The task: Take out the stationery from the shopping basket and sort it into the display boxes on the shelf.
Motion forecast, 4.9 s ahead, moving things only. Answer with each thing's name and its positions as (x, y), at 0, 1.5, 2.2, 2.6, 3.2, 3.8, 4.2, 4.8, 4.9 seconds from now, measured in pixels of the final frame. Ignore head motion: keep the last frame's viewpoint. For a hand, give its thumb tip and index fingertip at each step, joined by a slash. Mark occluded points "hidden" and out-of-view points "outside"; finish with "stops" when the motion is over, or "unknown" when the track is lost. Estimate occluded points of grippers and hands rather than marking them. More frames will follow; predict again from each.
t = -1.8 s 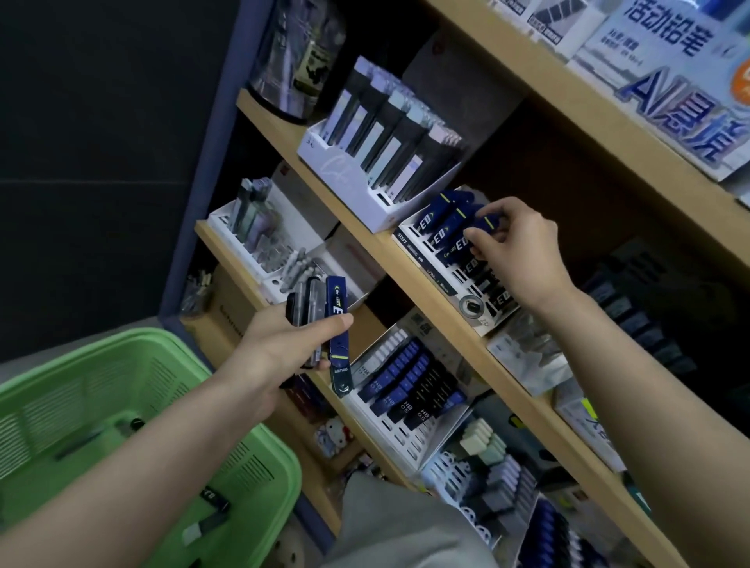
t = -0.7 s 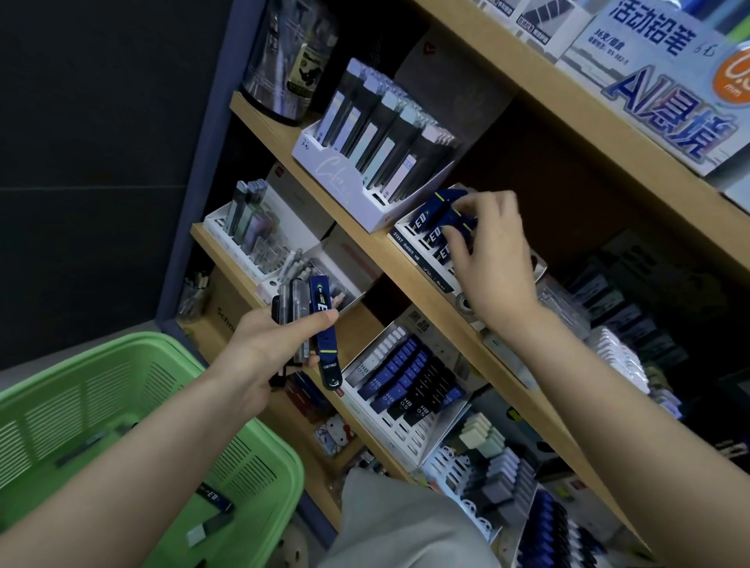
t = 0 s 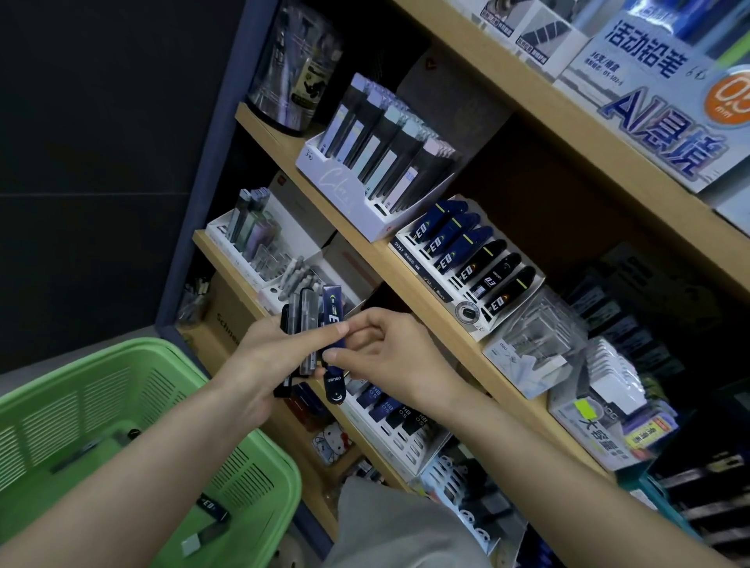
blue pencil lead case: (333, 326) (436, 220) stops
black pencil lead case: (335, 382) (327, 352) (328, 317) (402, 260) (485, 263) (476, 265) stops
clear pencil lead case: (308, 322) (303, 312) (293, 305) (300, 308) (312, 320) stops
left hand: (351, 323)/(340, 322) (342, 316)/(327, 311) (329, 286)/(321, 297) (339, 291)/(330, 302) (348, 303)/(338, 313) stops
right hand: (323, 353)/(333, 332) (446, 215)/(452, 215) (329, 335)/(332, 328) (429, 267)/(422, 259) (505, 247)/(503, 232) (486, 248)/(483, 235) (487, 244)/(488, 243) (484, 251)/(490, 226) (489, 250)/(497, 221)

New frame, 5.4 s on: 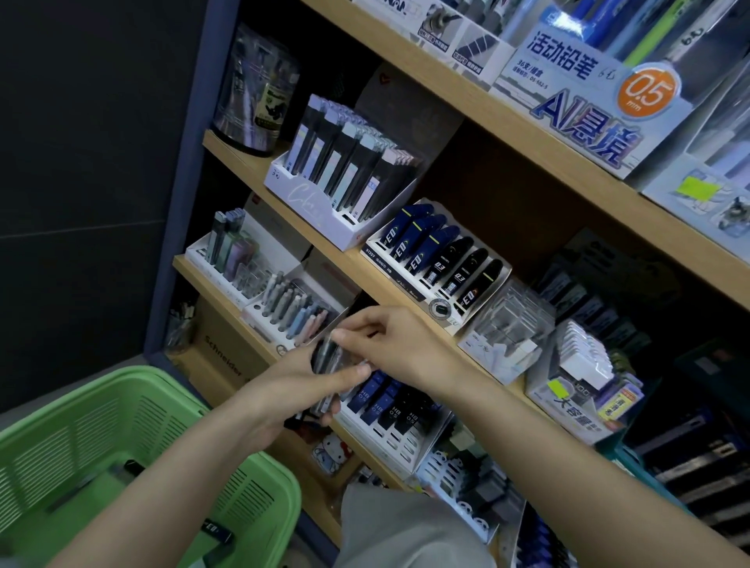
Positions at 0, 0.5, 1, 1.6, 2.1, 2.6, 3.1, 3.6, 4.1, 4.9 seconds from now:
clear pencil lead case: (336, 369) (353, 385) (574, 340) (554, 325) (527, 336) hidden hidden hidden hidden hidden
black pencil lead case: hidden (333, 358) (374, 388) (403, 393) (420, 390) (452, 395) (489, 371) (473, 273) (462, 274) (461, 275)
clear pencil lead case: hidden hidden hidden hidden hidden hidden (438, 408) (378, 363) (371, 362) (369, 361)
black pencil lead case: hidden hidden (355, 393) (381, 399) (394, 398) (417, 400) (423, 389) (357, 360) (352, 357) (351, 357)
left hand: (376, 367)/(365, 365) (371, 344)/(377, 371) (392, 368)/(387, 392) (421, 373)/(418, 369) (439, 370)/(439, 370) (476, 381)/(459, 381) (468, 358)/(470, 383) (394, 333)/(399, 355) (385, 331)/(392, 349) (383, 331)/(391, 348)
right hand: (331, 329)/(331, 327) (361, 357)/(361, 357) (596, 324)/(596, 325) (567, 306)/(565, 305) (543, 323)/(540, 312) (521, 344)/(518, 336) (505, 352)/(506, 338) (480, 251)/(480, 241) (469, 250)/(464, 239) (462, 265)/(467, 256)

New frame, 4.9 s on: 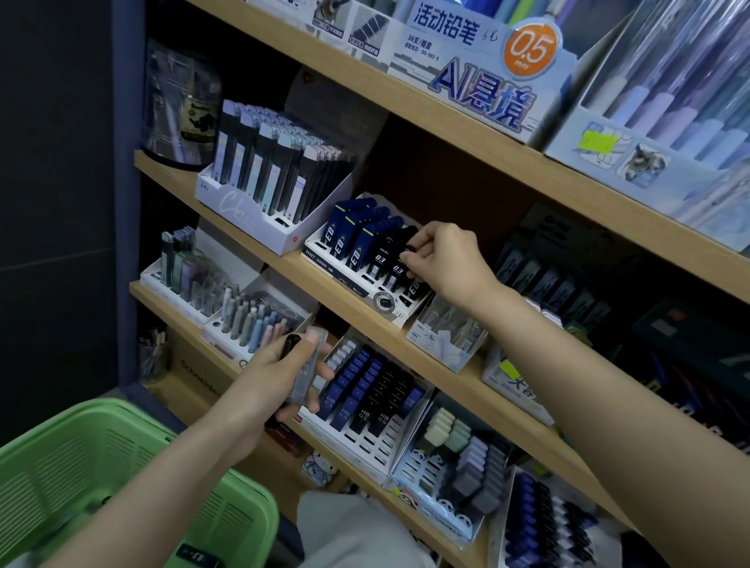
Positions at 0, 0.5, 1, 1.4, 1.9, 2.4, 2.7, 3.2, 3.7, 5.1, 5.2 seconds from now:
clear pencil lead case: (306, 365) (292, 364) (308, 360) (329, 366) (486, 312) (472, 321) (473, 324) hidden hidden hidden hidden
black pencil lead case: (286, 363) (270, 362) (285, 375) (302, 372) (329, 383) (378, 378) (385, 377) (425, 358) (408, 249) (378, 261) (377, 260)
left hand: (316, 332)/(331, 349) (303, 329)/(317, 347) (317, 337)/(338, 343) (342, 334)/(354, 364) (347, 348)/(345, 356) (394, 351)/(391, 361) (393, 356)/(399, 366) (414, 352)/(421, 354) (358, 288)/(370, 265) (349, 296)/(368, 271) (345, 296)/(368, 270)
right hand: (401, 255)/(406, 245) (402, 262)/(404, 253) (403, 250)/(418, 222) (335, 322)/(336, 332) (507, 282)/(501, 285) (472, 311)/(481, 304) (478, 309)/(487, 291) (417, 362)/(428, 345) (411, 231)/(414, 221) (382, 266)/(372, 249) (382, 264)/(372, 247)

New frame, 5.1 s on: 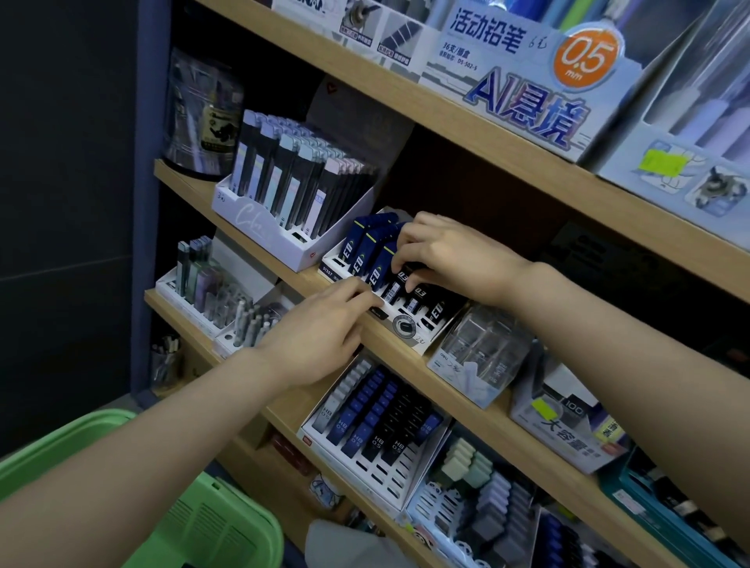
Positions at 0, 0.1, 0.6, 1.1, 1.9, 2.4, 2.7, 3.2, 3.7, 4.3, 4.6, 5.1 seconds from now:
white-capped lead case: hidden hidden hidden outside outside outside outside (61, 567) outside outside outside outside
left hand: (367, 319)/(388, 292) (364, 318)/(388, 291) (362, 317)/(391, 290) (237, 394)/(242, 375) outside outside outside (83, 553)/(69, 535) (66, 559)/(64, 560) outside (78, 555)/outside (16, 556)/(20, 555)
right hand: (404, 287)/(393, 267) (404, 285)/(393, 266) (402, 291)/(388, 276) (326, 362)/(320, 346) outside outside outside (73, 555)/(67, 552) outside outside outside outside

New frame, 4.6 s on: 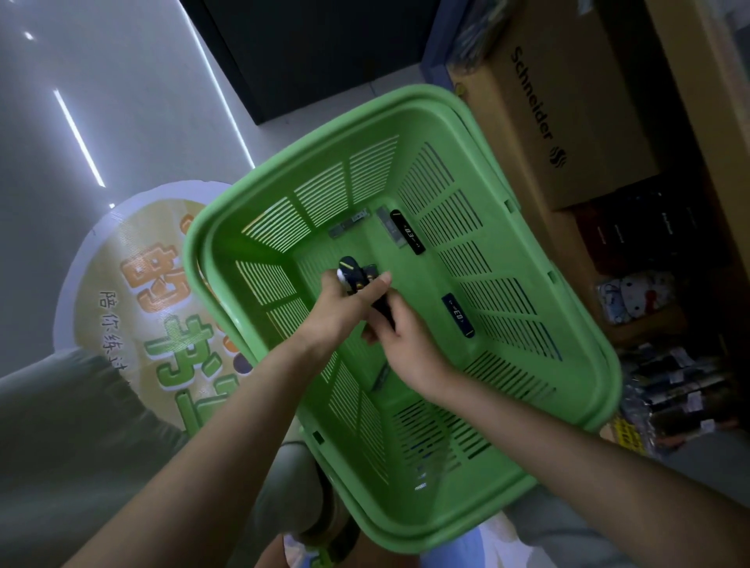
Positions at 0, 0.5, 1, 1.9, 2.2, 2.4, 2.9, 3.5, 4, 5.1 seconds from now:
white-capped lead case: (345, 281) (328, 252) (320, 236) (326, 263) hidden hidden hidden hidden hidden hidden
black pencil lead case: (362, 285) (325, 271) (316, 255) (320, 278) (312, 287) (313, 288) (423, 367) hidden hidden hidden
clear pencil lead case: (382, 377) (382, 377) (388, 320) (392, 271) (377, 271) (372, 271) (571, 387) hidden hidden hidden
black pencil lead case: (407, 232) (407, 232) (407, 232) (397, 270) (376, 279) (360, 275) (459, 321) outside hidden hidden
left hand: (386, 274)/(358, 276) (335, 245)/(336, 243) (328, 228)/(330, 229) (331, 252)/(333, 252) (330, 265)/(326, 259) (335, 258)/(335, 257) (463, 292)/(466, 291) unknown
right hand: (364, 311)/(358, 291) (391, 347)/(407, 373) (380, 316)/(380, 330) (396, 276)/(394, 271) (371, 268)/(367, 263) (364, 268)/(365, 242) (509, 319)/(520, 309) unknown

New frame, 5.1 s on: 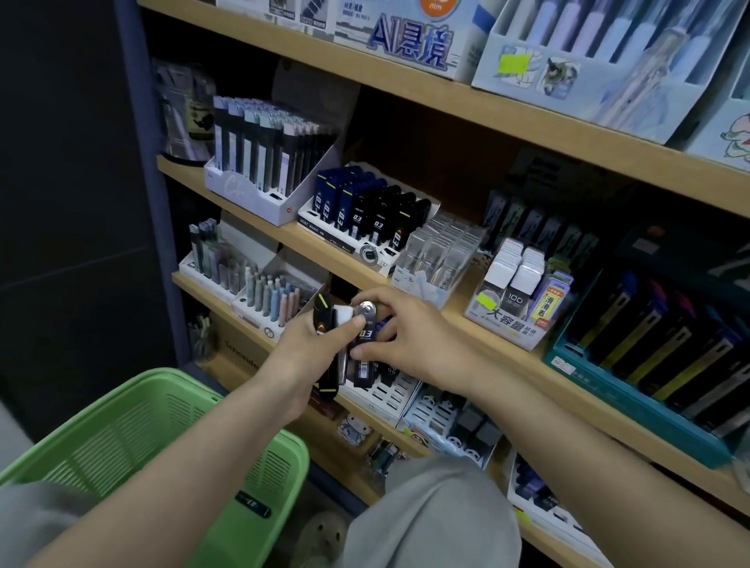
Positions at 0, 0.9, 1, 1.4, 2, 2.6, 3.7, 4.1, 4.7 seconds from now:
white-capped lead case: (343, 334) (291, 314) (293, 314) (295, 315) (301, 310) (308, 300) (527, 287) (525, 286) (520, 289)
black pencil lead case: (326, 344) (280, 325) (282, 325) (285, 326) (291, 322) (296, 313) (401, 352) (408, 350) (366, 300)
black pencil lead case: hidden hidden hidden hidden hidden hidden (386, 317) (392, 327) (327, 311)
black pencil lead case: (364, 343) (394, 222) (394, 221) (393, 225) (392, 228) (394, 220) hidden hidden hidden
left hand: (363, 312)/(367, 317) (310, 294)/(316, 302) (311, 294)/(317, 302) (314, 295)/(317, 303) (317, 290)/(320, 293) (320, 273)/(334, 266) (409, 318)/(413, 324) (420, 316)/(429, 326) (345, 280)/(367, 281)
right hand: (346, 350)/(346, 303) (383, 222)/(388, 207) (385, 224)/(391, 204) (387, 230)/(383, 210) (387, 229)/(386, 215) (308, 308)/(300, 262) (526, 268)/(535, 260) (523, 269)/(522, 248) (380, 310)/(379, 307)

